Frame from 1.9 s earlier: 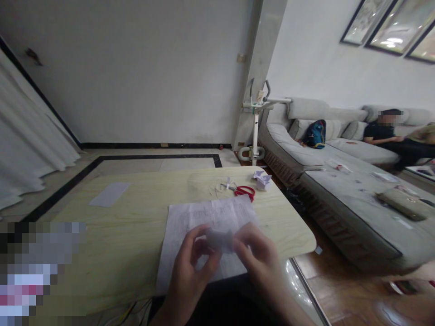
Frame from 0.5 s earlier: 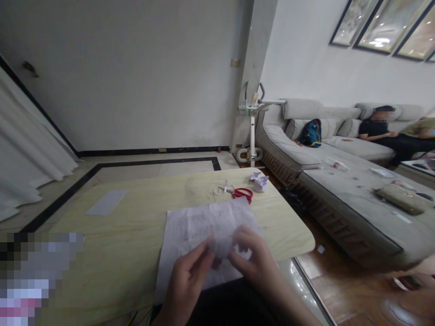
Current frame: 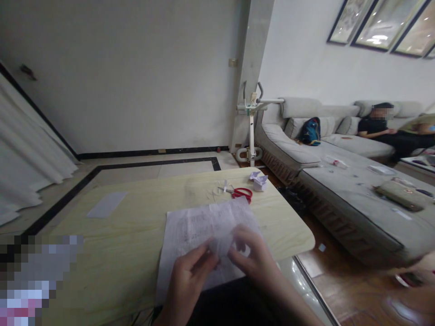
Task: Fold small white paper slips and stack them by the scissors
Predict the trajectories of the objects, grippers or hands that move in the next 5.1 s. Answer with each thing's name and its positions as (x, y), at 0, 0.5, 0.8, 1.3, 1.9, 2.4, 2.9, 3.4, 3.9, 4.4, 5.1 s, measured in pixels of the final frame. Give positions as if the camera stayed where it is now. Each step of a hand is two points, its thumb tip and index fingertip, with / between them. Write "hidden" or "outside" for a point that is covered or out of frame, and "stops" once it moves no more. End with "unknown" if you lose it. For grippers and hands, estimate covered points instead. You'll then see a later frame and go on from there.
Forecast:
small folded white paper piece: (222, 246) (221, 246) (221, 246) (220, 246) (217, 241) (218, 242) (256, 195) (257, 189) (261, 189) stops
left hand: (217, 252)/(220, 242) (218, 251)/(220, 246) (217, 251)/(219, 241) (217, 251)/(222, 248) (211, 243)/(216, 246) (220, 252)/(216, 243) (198, 242)/(201, 237) (183, 238)/(183, 231) (107, 208)/(114, 199) unknown
right hand: (229, 249)/(231, 256) (230, 249)/(231, 254) (227, 246)/(230, 252) (227, 247)/(229, 253) (229, 248)/(226, 237) (223, 259)/(220, 232) (258, 204)/(255, 191) (263, 195)/(259, 185) (262, 194)/(261, 183) (268, 192)/(268, 176) (256, 188)/(254, 172)

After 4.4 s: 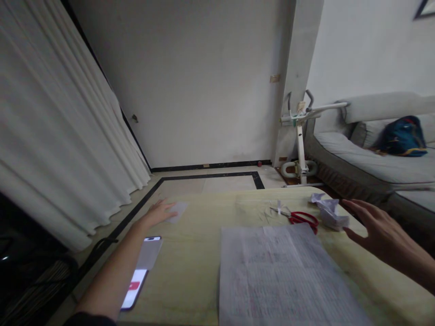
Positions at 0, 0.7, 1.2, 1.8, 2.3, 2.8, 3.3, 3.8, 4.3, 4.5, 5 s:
white paper slip: (175, 212) (173, 212) hidden hidden (284, 270) (285, 286) (286, 291) (294, 301) (292, 305) outside outside
right hand: (344, 223)/(342, 201) (326, 216)/(320, 195) (321, 221)/(314, 200) (315, 227)/(310, 206) (287, 273)/(290, 288) (289, 271)/(300, 295) (291, 273)/(298, 285) (296, 269)/(300, 279) (300, 278)/(294, 265) (299, 306)/(288, 298) (298, 307)/(292, 309)

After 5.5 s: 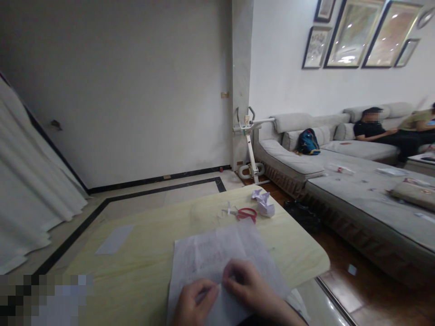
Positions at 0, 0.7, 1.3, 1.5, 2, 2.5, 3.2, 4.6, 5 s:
left hand: (217, 285)/(220, 292) (215, 284)/(216, 288) (212, 281)/(212, 282) (212, 279)/(213, 283) (210, 279)/(212, 280) (212, 280)/(210, 281) (211, 280)/(211, 278) stops

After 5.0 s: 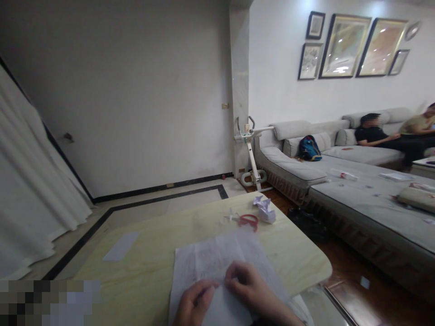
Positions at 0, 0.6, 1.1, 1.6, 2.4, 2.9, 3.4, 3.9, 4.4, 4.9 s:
left hand: (211, 288)/(217, 286) (212, 285)/(217, 285) (212, 285)/(216, 285) (212, 285)/(217, 285) (217, 284)/(214, 292) (215, 283)/(213, 291) (213, 283)/(210, 289) (210, 282)/(208, 280) (213, 282)/(213, 290) (214, 281)/(214, 285)

